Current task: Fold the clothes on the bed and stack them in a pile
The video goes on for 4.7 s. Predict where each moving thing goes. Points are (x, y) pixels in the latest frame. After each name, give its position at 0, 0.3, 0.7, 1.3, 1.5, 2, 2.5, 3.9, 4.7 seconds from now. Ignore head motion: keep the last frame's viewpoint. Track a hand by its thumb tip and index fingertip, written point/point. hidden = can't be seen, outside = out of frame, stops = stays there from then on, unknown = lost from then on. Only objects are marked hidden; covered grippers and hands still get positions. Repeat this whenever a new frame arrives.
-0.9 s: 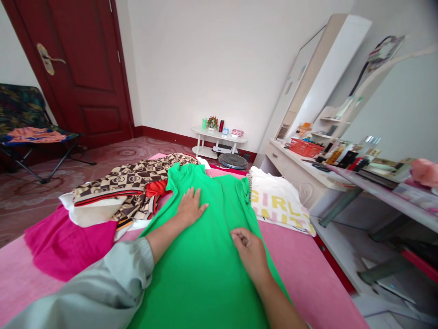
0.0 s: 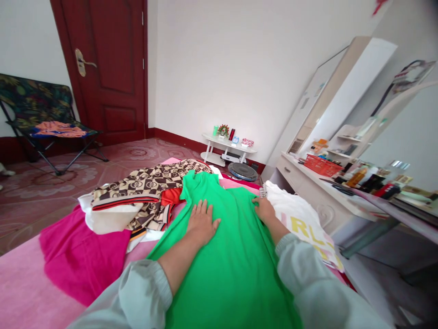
green T-shirt: (226, 251) (235, 255) (230, 251) (226, 250) (229, 253) (234, 260) (230, 290) (237, 306) (223, 271)
right hand: (259, 204)/(255, 197) (284, 198)/(279, 194) (256, 194)/(253, 188) (245, 195)/(249, 191) (254, 201)/(255, 192) (297, 217)/(300, 212) outside outside (239, 236)/(246, 224)

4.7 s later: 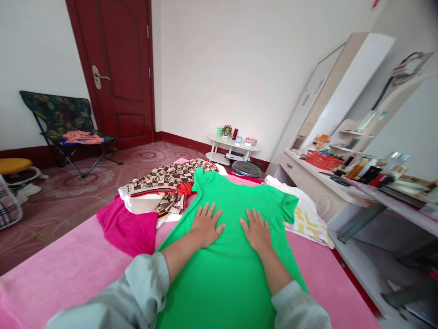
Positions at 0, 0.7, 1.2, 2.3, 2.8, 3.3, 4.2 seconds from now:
green T-shirt: (229, 247) (223, 239) (224, 238) (220, 258) (230, 252) (237, 240) (237, 239)
left hand: (226, 226)/(222, 211) (202, 184)/(195, 179) (201, 174)/(199, 170) (149, 286)/(149, 281) (185, 300)/(189, 280) unknown
right hand: (242, 221)/(248, 212) (244, 220)/(248, 212) (244, 220)/(248, 212) (228, 205)/(227, 197) (234, 182)/(235, 180) (244, 197)/(247, 193) (247, 199)/(250, 192)

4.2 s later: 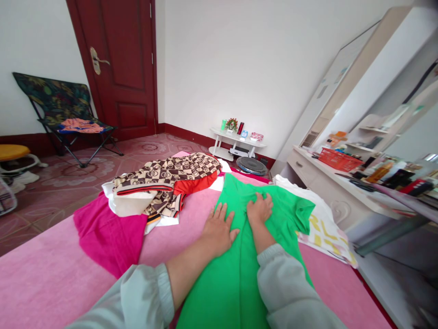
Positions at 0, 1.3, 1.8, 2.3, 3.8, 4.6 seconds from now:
green T-shirt: (241, 249) (242, 244) (243, 265) (246, 293) (252, 272) (255, 260)
left hand: (241, 231)/(234, 213) (240, 230)/(233, 212) (237, 227)/(232, 212) (235, 230)/(232, 214) (253, 246)/(246, 223) unknown
right hand: (254, 201)/(257, 193) (227, 176)/(229, 171) (235, 203)/(237, 193) (245, 321)/(226, 305) (262, 269)/(250, 257) (303, 214)/(308, 217)

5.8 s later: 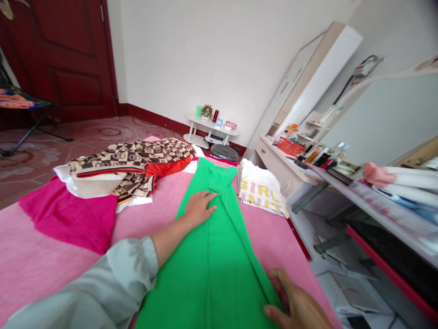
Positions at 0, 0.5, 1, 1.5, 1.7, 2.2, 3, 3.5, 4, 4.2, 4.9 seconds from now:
green T-shirt: (212, 236) (211, 235) (206, 227) (212, 215) (212, 211) (213, 211) (213, 212) stops
left hand: (216, 206)/(218, 193) (219, 181)/(219, 180) (211, 180)/(211, 176) (211, 187)/(213, 183) (212, 187)/(215, 182) (212, 187)/(214, 178) (211, 185)/(213, 173) (209, 183)/(208, 183) (211, 184)/(213, 180) (223, 197)/(225, 195) (223, 197)/(224, 194)

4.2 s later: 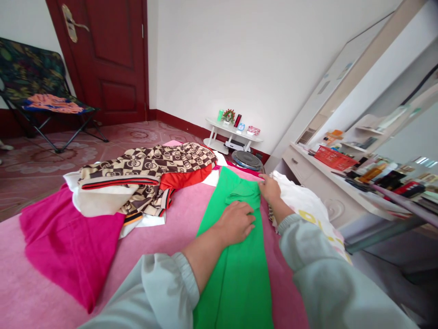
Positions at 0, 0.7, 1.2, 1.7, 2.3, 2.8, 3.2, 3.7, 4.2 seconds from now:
green T-shirt: (238, 245) (236, 247) (238, 243) (239, 242) (236, 242) (226, 273) (227, 324) outside (244, 286)
left hand: (254, 226)/(255, 224) (253, 226)/(255, 221) (239, 208)/(240, 202) (239, 210)/(241, 208) (233, 200)/(232, 198) (222, 211)/(227, 197) outside unknown
right hand: (261, 183)/(259, 176) (258, 190)/(260, 177) (253, 181)/(248, 177) (247, 181)/(247, 177) (237, 192)/(240, 184) (259, 280)/(251, 251) outside unknown

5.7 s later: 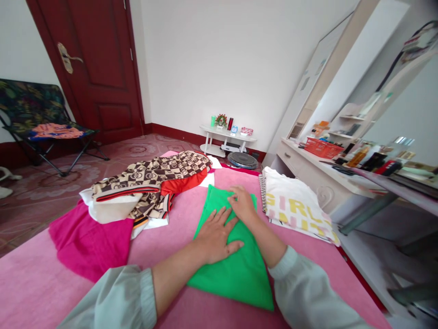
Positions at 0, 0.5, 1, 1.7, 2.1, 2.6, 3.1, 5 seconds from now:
green T-shirt: (233, 249) (230, 247) (230, 245) (233, 241) (233, 238) (230, 244) (230, 273) (221, 265)
left hand: (244, 246)/(240, 218) (244, 246)/(240, 220) (243, 242)/(237, 216) (242, 244)/(237, 216) (237, 270)/(230, 227) (210, 302)/(218, 259) outside (182, 316)/(173, 311)
right hand: (232, 198)/(226, 189) (222, 197)/(225, 191) (223, 191)/(223, 189) (235, 206)/(239, 195) (235, 221)/(243, 207) (254, 325)/(247, 278) outside (197, 217)/(205, 220)

